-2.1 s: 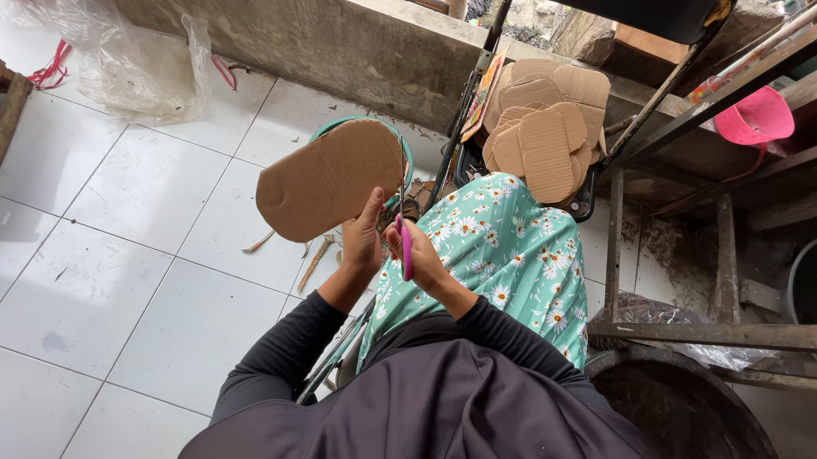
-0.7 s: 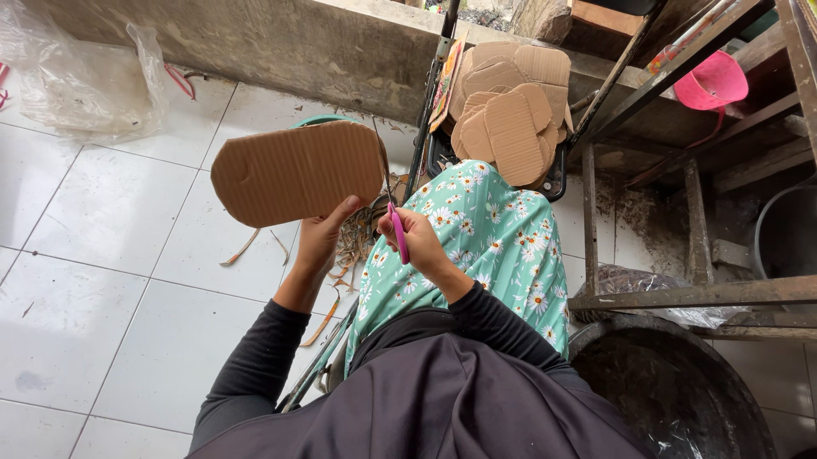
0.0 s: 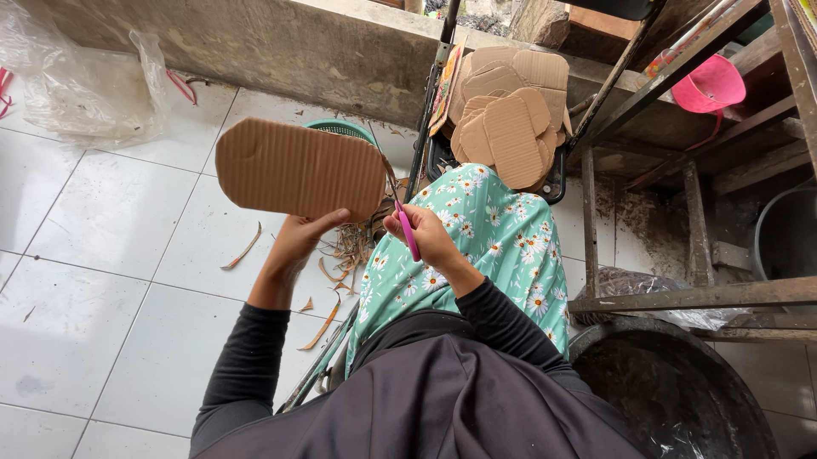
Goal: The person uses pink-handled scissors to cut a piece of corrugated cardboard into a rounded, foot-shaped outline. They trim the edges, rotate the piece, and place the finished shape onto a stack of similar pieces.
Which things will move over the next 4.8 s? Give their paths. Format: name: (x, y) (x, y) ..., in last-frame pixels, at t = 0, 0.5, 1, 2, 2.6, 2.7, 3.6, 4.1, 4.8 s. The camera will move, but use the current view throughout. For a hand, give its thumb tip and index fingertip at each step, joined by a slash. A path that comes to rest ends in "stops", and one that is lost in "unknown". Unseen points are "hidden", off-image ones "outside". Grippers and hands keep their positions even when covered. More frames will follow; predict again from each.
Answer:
rounded foot-shaped cardboard piece: (300, 171) (294, 150) (309, 148) (304, 153) (343, 199) (342, 201) (348, 213) (340, 209) (337, 216)
left hand: (343, 215)/(342, 203) (355, 197)/(353, 184) (356, 204)/(358, 194) (337, 210)/(340, 196) (301, 171)/(313, 164) (298, 172)/(309, 169) (318, 177)/(321, 175) (303, 178)/(307, 176) (299, 180)/(304, 176)
right hand: (387, 217)/(396, 228) (378, 228)/(382, 224) (382, 224)/(379, 224) (388, 213)/(387, 222) (390, 229)/(401, 202) (385, 239)/(406, 203) (400, 235)/(410, 242) (389, 254)/(413, 212) (399, 237)/(414, 242)

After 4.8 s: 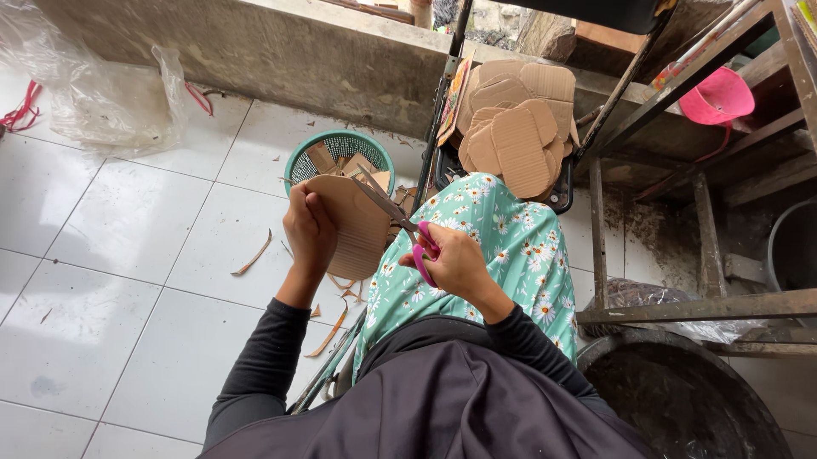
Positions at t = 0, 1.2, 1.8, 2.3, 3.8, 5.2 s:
pink-handled scissors: (410, 227) (413, 239) (429, 225) (424, 231) (412, 222) (439, 215)
rounded foot-shaped cardboard piece: (349, 226) (338, 244) (349, 197) (338, 205) (324, 191) (337, 152)
left hand: (313, 190)/(318, 186) (347, 203)/(339, 201) (409, 272)/(404, 248) (386, 227)/(388, 215) (365, 236)/(362, 211) (359, 182)/(362, 182)
right hand: (409, 246)/(424, 251) (403, 281)/(429, 252) (425, 241)/(432, 247) (405, 258)/(421, 247) (399, 254)/(419, 247) (445, 212)/(429, 246)

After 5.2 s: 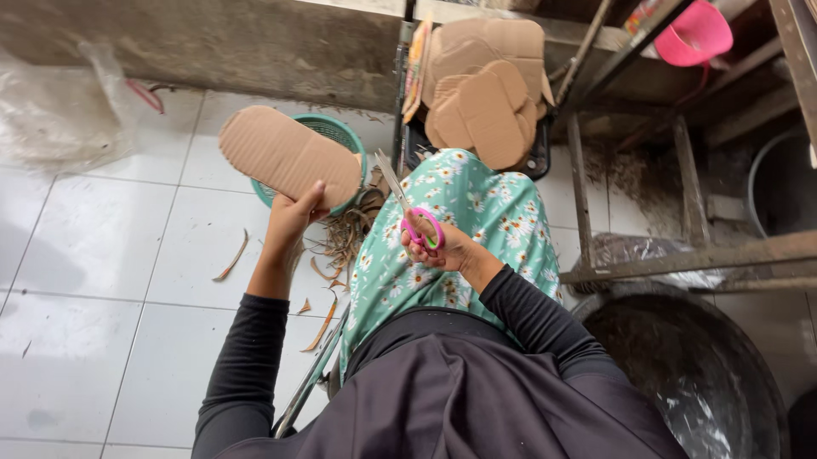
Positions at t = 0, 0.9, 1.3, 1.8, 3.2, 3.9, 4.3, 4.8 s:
pink-handled scissors: (406, 208) (582, 259) outside outside (514, 303) (505, 269) (499, 281) (496, 249)
rounded foot-shaped cardboard piece: (290, 156) (482, 115) (495, 105) (498, 125) stops
large creased cardboard sheet: hidden outside outside outside (468, 61) (477, 156) (502, 169) (469, 140)
left hand: (318, 184)/(322, 183) (483, 156)/(447, 115) (494, 141)/(471, 104) (529, 154)/(521, 126) (440, 130)/(426, 95) (449, 189)/(440, 179) (467, 231)/(472, 221) (466, 204)/(465, 201)
right hand: (411, 204)/(399, 240) (564, 275)/(560, 263) outside outside (524, 330)/(481, 303) (515, 284)/(476, 290) (499, 281)/(472, 288) (512, 259)/(467, 269)

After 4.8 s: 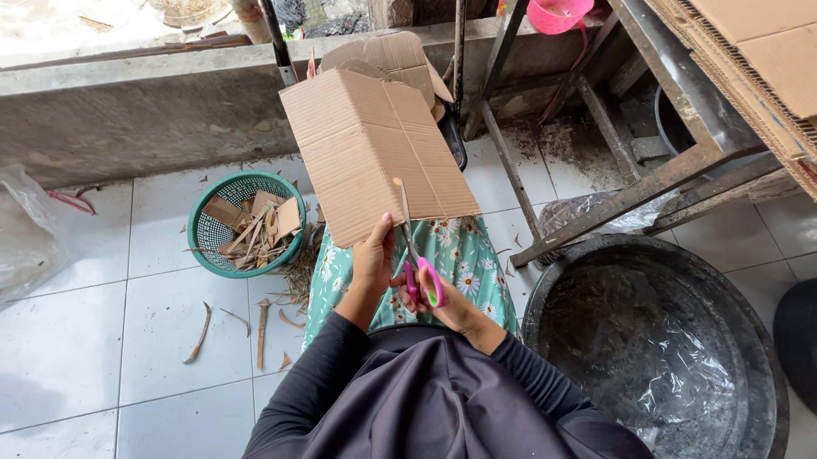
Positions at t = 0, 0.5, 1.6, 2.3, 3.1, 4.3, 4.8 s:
pink-handled scissors: (414, 258) (409, 266) (411, 262) (401, 271) (410, 279) (419, 265) (422, 257)
large creased cardboard sheet: (374, 153) (368, 153) (354, 139) (365, 144) (325, 82) (402, 108) (365, 114)
left hand: (384, 218)/(384, 215) (378, 222)/(376, 222) (303, 231)/(324, 223) (315, 190)/(328, 197) (245, 116)/(250, 120) (316, 174)/(317, 176) (319, 186)/(320, 189)
right hand: (428, 264)/(395, 284) (412, 270)/(400, 294) (404, 270)/(404, 286) (423, 297)/(377, 300) (449, 291)/(401, 321) (415, 279)/(408, 298) (414, 271)/(405, 289)

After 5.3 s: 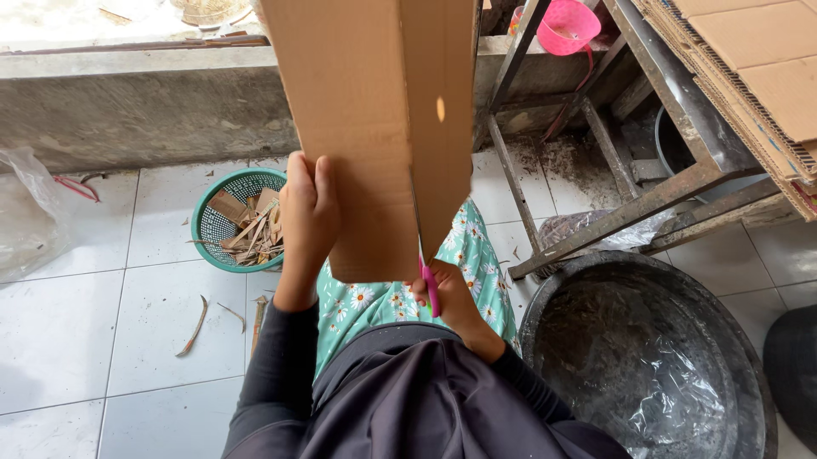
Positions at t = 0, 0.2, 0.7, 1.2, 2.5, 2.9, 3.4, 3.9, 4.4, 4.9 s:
pink-handled scissors: (424, 264) (415, 282) (427, 277) (423, 286) (437, 278) (440, 278) (442, 275) (436, 276) (442, 268) (443, 264)
large creased cardboard sheet: (383, 115) (387, 94) (411, 89) (402, 93) (418, 128) (421, 152) (427, 149) (441, 150) (442, 170) (404, 189)
left hand: (323, 162)/(323, 172) (296, 108)/(295, 114) (314, 79)/(307, 90) (310, 75)/(304, 85) (361, 152)/(355, 167) (358, 173)/(368, 182) (354, 178)/(362, 184) (352, 184)/(348, 190) (360, 197)/(355, 203) (364, 214)/(357, 218)
right hand: (419, 275)/(411, 286) (426, 295)/(395, 320) (447, 310)/(412, 325) (459, 323)/(406, 332) (461, 306)/(410, 301) (462, 314)/(413, 303) (451, 318)/(405, 299) (437, 296)/(419, 305) (429, 284)/(438, 302) (437, 278)/(430, 289)

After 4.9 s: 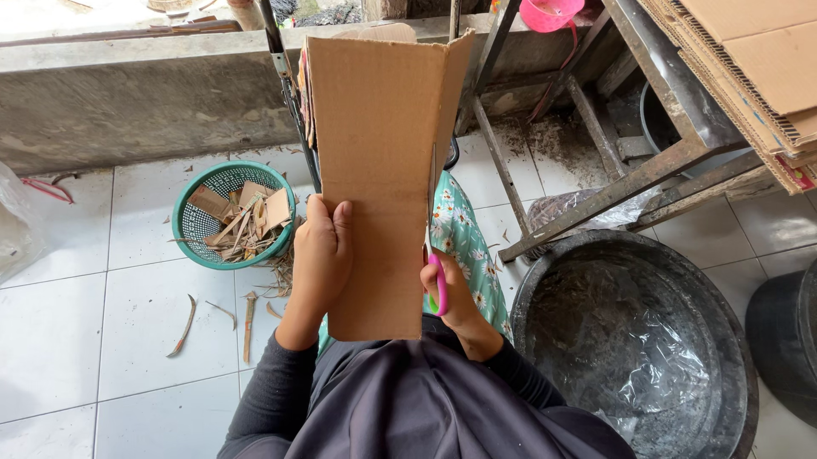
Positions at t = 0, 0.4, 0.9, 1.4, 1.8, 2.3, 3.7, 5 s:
pink-handled scissors: (430, 250) (440, 248) (432, 246) (441, 243) (440, 249) (439, 243) (453, 230) (420, 163)
large creased cardboard sheet: (386, 176) (389, 187) (375, 181) (381, 194) (381, 190) (378, 204) (393, 214) (378, 203)
left hand: (345, 204)/(339, 208) (351, 210)/(342, 220) (341, 193)/(333, 201) (342, 154)/(333, 152) (343, 151)/(334, 152) (345, 165)/(335, 168) (362, 176)/(345, 187) (334, 163)/(322, 173)
right hand: (425, 264)/(419, 275) (442, 255)/(424, 269) (415, 258)/(425, 271) (432, 251)/(411, 237) (429, 258)/(424, 264) (435, 246)/(412, 241) (435, 233)/(438, 251) (410, 177)/(412, 200)

